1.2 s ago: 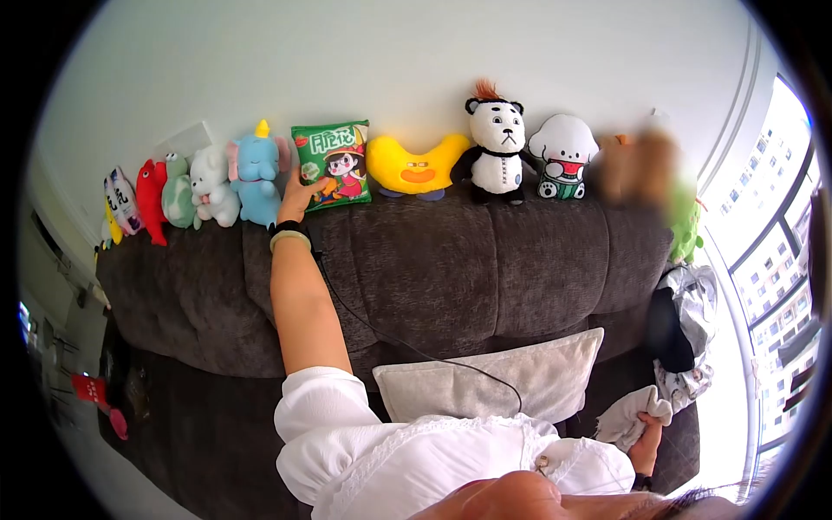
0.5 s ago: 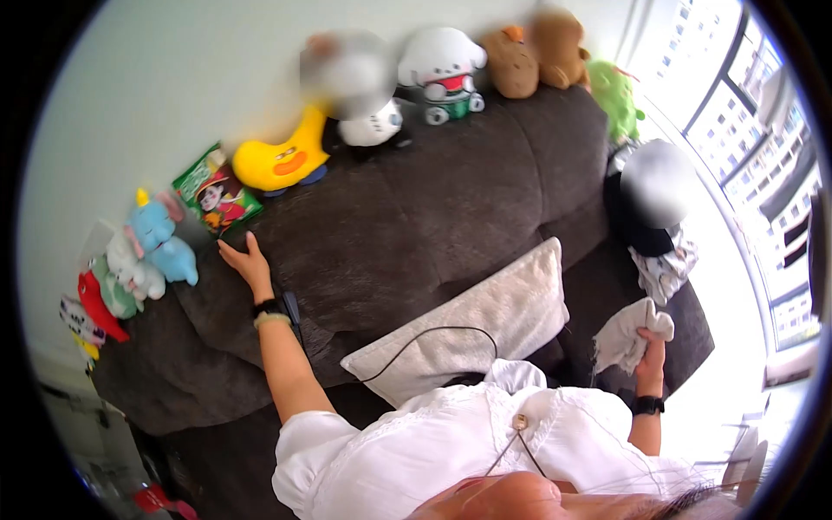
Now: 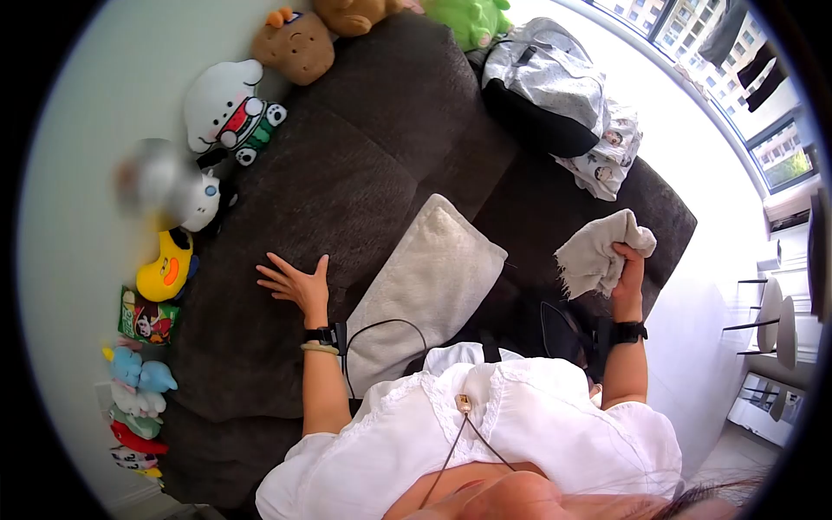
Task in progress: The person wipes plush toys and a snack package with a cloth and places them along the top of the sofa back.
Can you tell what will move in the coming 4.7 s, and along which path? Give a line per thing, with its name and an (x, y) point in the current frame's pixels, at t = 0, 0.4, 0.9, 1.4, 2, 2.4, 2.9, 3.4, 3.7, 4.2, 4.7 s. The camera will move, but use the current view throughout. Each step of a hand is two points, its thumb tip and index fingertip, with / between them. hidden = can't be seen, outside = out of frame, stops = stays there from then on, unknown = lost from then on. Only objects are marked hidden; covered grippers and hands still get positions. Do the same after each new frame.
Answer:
light grey cloth: (598, 252) (607, 219) (560, 198) (524, 247) (531, 403) (615, 405) (713, 372) (708, 372) (701, 391) (641, 478) (593, 495)
left hand: (323, 257)/(266, 255) (324, 248)/(266, 248) (325, 247)/(267, 249) (354, 306)/(305, 299) (463, 461)/(438, 459) (472, 461)/(451, 454) (507, 453)/(496, 456) (552, 503)/(547, 504) (560, 499)/(538, 501) outside outside
right hand: (615, 248)/(612, 228) (619, 213)/(608, 193) (563, 191)/(546, 189) (523, 237)/(506, 241) (532, 398)/(513, 391) (629, 403)/(617, 382) (721, 371)/(715, 353) (716, 365)/(706, 357) (708, 387)/(699, 376) (649, 477)/(637, 468) (604, 499)/(598, 492)

